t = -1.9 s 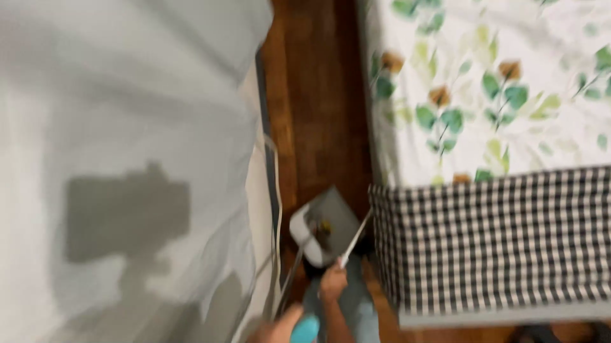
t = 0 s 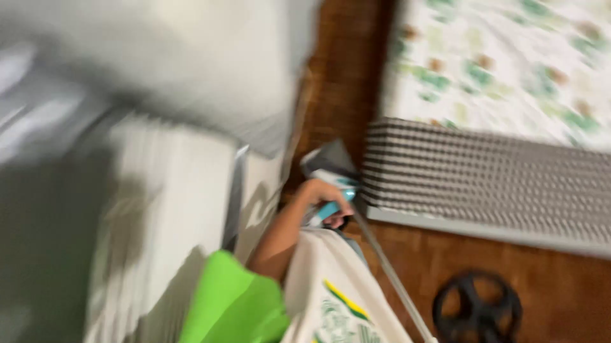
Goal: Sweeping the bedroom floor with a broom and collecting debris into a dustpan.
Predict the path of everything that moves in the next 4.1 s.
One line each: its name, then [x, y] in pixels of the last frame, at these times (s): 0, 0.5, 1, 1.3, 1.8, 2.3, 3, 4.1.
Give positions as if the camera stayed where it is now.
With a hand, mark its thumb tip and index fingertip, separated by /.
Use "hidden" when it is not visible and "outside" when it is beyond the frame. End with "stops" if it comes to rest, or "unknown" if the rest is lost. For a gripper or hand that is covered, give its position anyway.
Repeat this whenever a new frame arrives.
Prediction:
white long-handled dustpan with teal grip: [329, 164] [367, 181] [369, 224] [374, 241] outside [428, 323] [456, 297] [515, 314]
broom with metal pole and white-teal head: hidden [373, 337] outside outside outside outside [424, 324] [462, 309]
left hand: [348, 214]/[339, 214] [342, 231]/[338, 234] [396, 253]/[375, 257] [411, 294]/[387, 289] outside outside/[394, 331] [441, 309]/[438, 295] outside

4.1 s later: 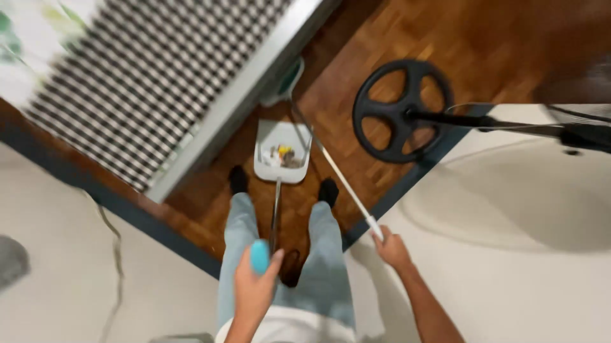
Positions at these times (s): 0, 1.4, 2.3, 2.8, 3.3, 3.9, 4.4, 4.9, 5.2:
white long-handled dustpan with teal grip: [282, 155] [277, 162] [283, 161] [284, 159] [294, 155] [250, 218] [226, 251] [210, 249] [206, 249]
broom with metal pole and white-teal head: [329, 160] [315, 152] [357, 184] [341, 183] [355, 196] [315, 191] [291, 304] [291, 319] [297, 322]
left hand: [278, 260]/[267, 255] [262, 178]/[263, 178] [266, 177]/[266, 180] [267, 176]/[269, 179] [311, 297]/[303, 289] [295, 281]/[285, 268] [281, 301]/[272, 289] stops
right hand: [371, 237]/[375, 234] [354, 216]/[360, 212] [371, 271]/[375, 278] [365, 277]/[367, 285] [366, 286]/[363, 295] [331, 253]/[332, 244] outside outside outside

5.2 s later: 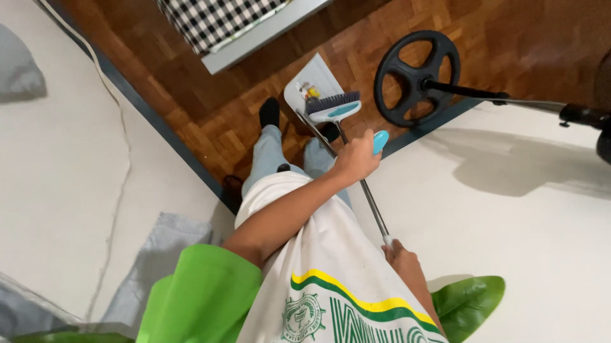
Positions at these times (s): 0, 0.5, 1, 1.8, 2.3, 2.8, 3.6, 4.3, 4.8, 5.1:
white long-handled dustpan with teal grip: [311, 92] [308, 90] [315, 91] [304, 82] [300, 84] [298, 92] [295, 92] [292, 97] stops
broom with metal pole and white-teal head: [364, 184] [372, 190] [393, 176] [366, 173] [375, 178] [373, 153] [371, 182] [374, 154] [365, 163] [384, 166]
right hand: [385, 247]/[390, 248] [406, 257]/[416, 269] [417, 250]/[414, 263] [405, 234]/[390, 244] [427, 244]/[407, 257] [406, 219]/[403, 226] [436, 252]/[427, 264] [419, 222]/[418, 228] [427, 223]/[422, 235] [450, 215]/[439, 230]

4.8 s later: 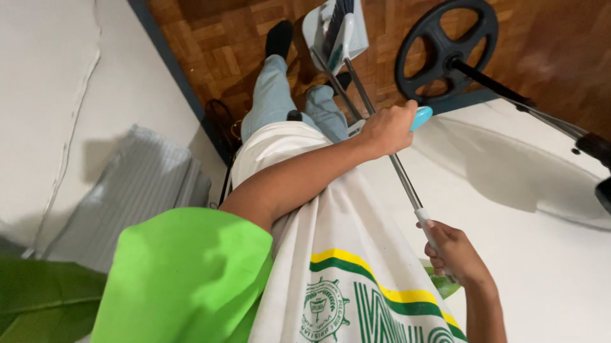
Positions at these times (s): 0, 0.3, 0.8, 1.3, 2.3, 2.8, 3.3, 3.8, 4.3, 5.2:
white long-handled dustpan with teal grip: [329, 36] [330, 35] [332, 36] [333, 37] [327, 35] [324, 34] [333, 27] [357, 30] [376, 35] [370, 29]
broom with metal pole and white-teal head: [386, 141] [403, 149] [372, 164] [402, 163] [393, 145] [392, 107] [379, 115] [395, 108] [421, 140] [386, 157]
right hand: [432, 222]/[419, 230] [456, 219]/[436, 229] [426, 224]/[410, 235] [458, 257]/[433, 261] [451, 221]/[440, 223] [452, 196]/[449, 201] [450, 214]/[446, 193] [490, 209]/[483, 180] [510, 256]/[506, 221] [397, 224]/[379, 243]

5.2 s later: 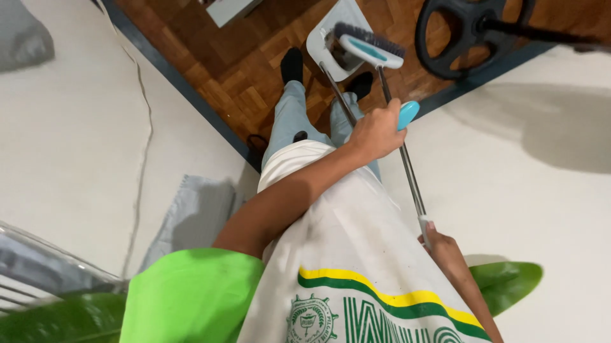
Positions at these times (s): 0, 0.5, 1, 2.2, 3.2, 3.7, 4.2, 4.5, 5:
white long-handled dustpan with teal grip: [336, 43] [361, 46] [349, 75] [336, 79] [340, 80] [338, 82] [330, 81] [339, 71] [350, 74]
broom with metal pole and white-teal head: [404, 152] [361, 164] [350, 190] [346, 191] [316, 207] [325, 217] [332, 177] [323, 183] [336, 199]
left hand: [400, 130]/[395, 114] [399, 135]/[387, 123] [395, 147]/[390, 128] [343, 181]/[343, 168] [348, 185]/[349, 169] [343, 189]/[346, 182] stops
right hand: [430, 221]/[419, 244] [369, 225]/[360, 242] [356, 257]/[346, 274] [333, 274]/[317, 287] [311, 277]/[308, 300] [314, 295]/[296, 317] [325, 249]/[321, 249] [319, 255]/[319, 255] [342, 269]/[348, 268]

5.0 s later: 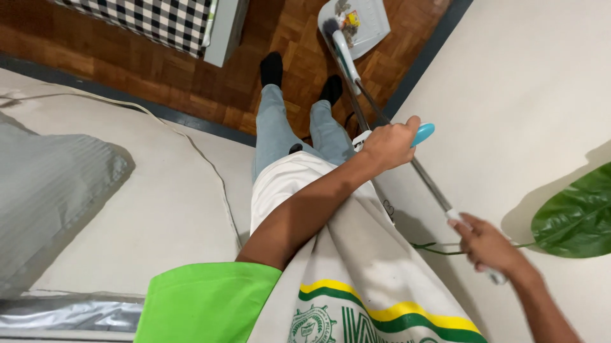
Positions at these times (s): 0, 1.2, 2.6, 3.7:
white long-handled dustpan with teal grip: [353, 23] [376, 26] [342, 41] [353, 41]
broom with metal pole and white-teal head: [409, 154] [438, 139] [412, 84] [458, 102]
left hand: [407, 142]/[407, 132] [401, 146]/[405, 131] [399, 143]/[404, 135] [410, 102]/[415, 97]
right hand: [453, 221]/[460, 218] [490, 226]/[498, 241] [514, 152]/[524, 155] [568, 200]/[587, 190]

